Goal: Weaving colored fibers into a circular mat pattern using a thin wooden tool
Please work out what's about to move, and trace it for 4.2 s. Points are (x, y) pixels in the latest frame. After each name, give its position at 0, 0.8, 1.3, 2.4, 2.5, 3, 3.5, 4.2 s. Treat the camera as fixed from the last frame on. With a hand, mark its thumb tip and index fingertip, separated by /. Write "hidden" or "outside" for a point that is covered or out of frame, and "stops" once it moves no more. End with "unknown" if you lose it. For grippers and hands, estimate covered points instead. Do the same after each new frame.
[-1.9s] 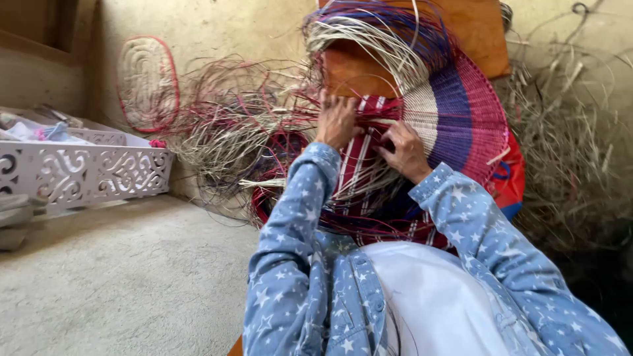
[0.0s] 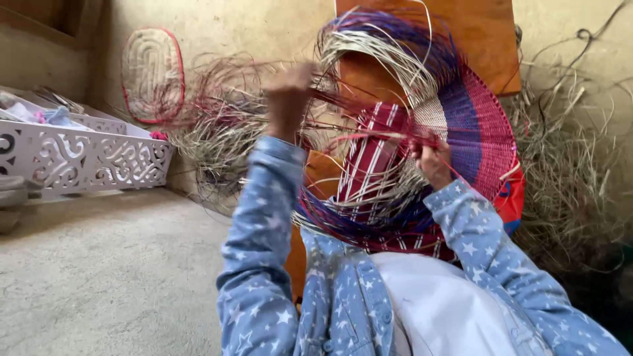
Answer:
left hand: (317, 65)/(307, 74) (392, 110)/(378, 118) (398, 117)/(392, 118) (396, 112)/(393, 117) (396, 111)/(392, 114) (395, 116)/(393, 120) stops
right hand: (421, 129)/(412, 135) (371, 163)/(368, 157) (426, 124)/(419, 110) (404, 121)/(402, 113) (405, 122)/(402, 116) (394, 120)/(401, 116) (397, 117)/(403, 115) (402, 118)/(404, 116)

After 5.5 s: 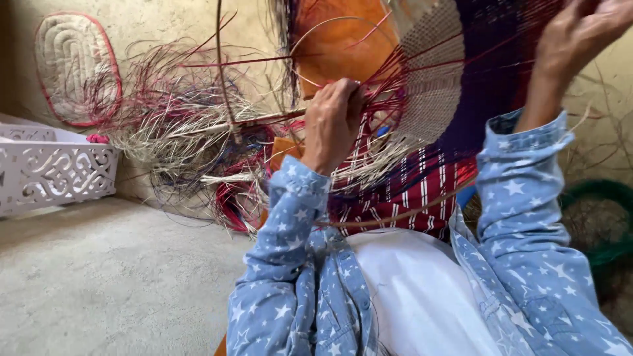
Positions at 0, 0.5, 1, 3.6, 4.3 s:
round woven fiber mat on hoop: (430, 79) (430, 97) (441, 96) (416, 94) (409, 99)
left hand: (361, 92)/(356, 95) (291, 101)/(283, 90) (304, 103)/(298, 108) (324, 138)/(321, 141) (273, 117)/(279, 120)

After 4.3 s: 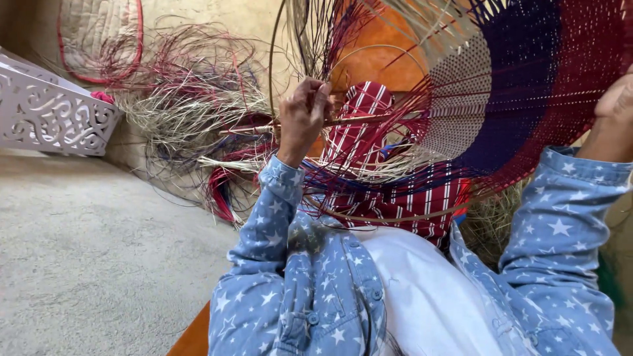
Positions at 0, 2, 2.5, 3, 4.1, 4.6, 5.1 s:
round woven fiber mat on hoop: (450, 99) (472, 103) (491, 93) (518, 99) (478, 101) (475, 93) (467, 98)
left hand: (327, 87)/(329, 92) outside outside outside outside outside outside

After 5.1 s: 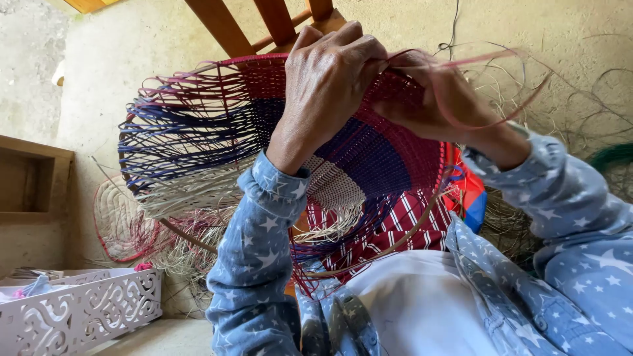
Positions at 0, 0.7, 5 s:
round woven fiber mat on hoop: (307, 168) (301, 164) (281, 178)
thin wooden needle tool: (391, 18) (355, 17) hidden
red fiber strand: (465, 61) (391, 32) (397, 44)
left hand: (390, 58)/(381, 60) (380, 57)/(373, 59) (362, 75)/(348, 84)
right hand: (379, 102)/(378, 73) (375, 62)/(389, 59) unknown

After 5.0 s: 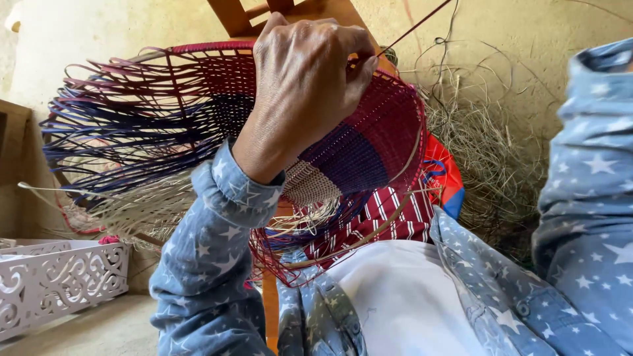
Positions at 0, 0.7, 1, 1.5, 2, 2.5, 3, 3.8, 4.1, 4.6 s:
thin wooden needle tool: hidden hidden (395, 24) (406, 17) (397, 24) (397, 27) (417, 31) (403, 41) (398, 45) (429, 23)
red fiber strand: (415, 27) (400, 52) (423, 31) (429, 35) (421, 32) (424, 33) (459, 67) (401, 34) (406, 37) (403, 49)
left hand: (373, 56)/(358, 65) (383, 55)/(377, 60) (381, 55)/(373, 58) (387, 56)/(375, 59) (387, 56)/(377, 59) (387, 57)/(378, 60) (381, 57)/(372, 59) (375, 52)/(370, 59) (382, 51)/(375, 61) (379, 58)/(376, 67)

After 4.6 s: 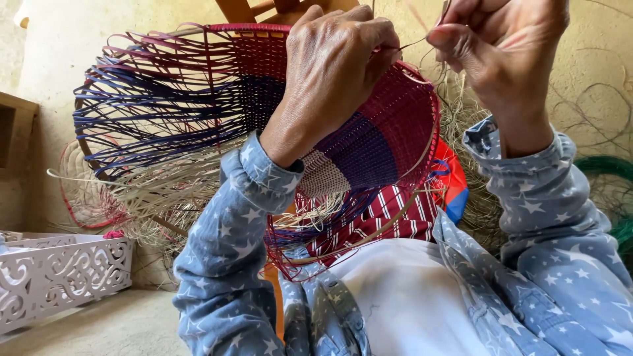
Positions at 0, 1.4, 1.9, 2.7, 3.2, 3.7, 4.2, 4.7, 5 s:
round woven fiber mat on hoop: (292, 148) (290, 160) (274, 165) (286, 159) (314, 135) (325, 82) (343, 77) (385, 129) (391, 137)
thin wooden needle tool: (443, 15) hidden (295, 32) (392, 31) (400, 67) (406, 97) (422, 114) (427, 167) (428, 171)
red fiber strand: (415, 42) (509, 80) (344, 40) (418, 22) (413, 75) (410, 110) (411, 134) hidden hidden
left hand: (392, 51)/(388, 60) (454, 145)/(451, 124) (405, 122)/(398, 92) (397, 103)/(412, 85) (424, 51)/(444, 2) (397, 255)/(413, 240) (327, 199)/(330, 191) (227, 252)/(226, 249) (247, 281)/(250, 278)
right hand: (423, 23)/(450, 33) outside (359, 24)/(360, 26) (394, 72)/(393, 59) (413, 108)/(408, 96) (444, 12)/(422, 19) (458, 49)/(443, 34) (466, 142)/(450, 139) (459, 153)/(454, 153)

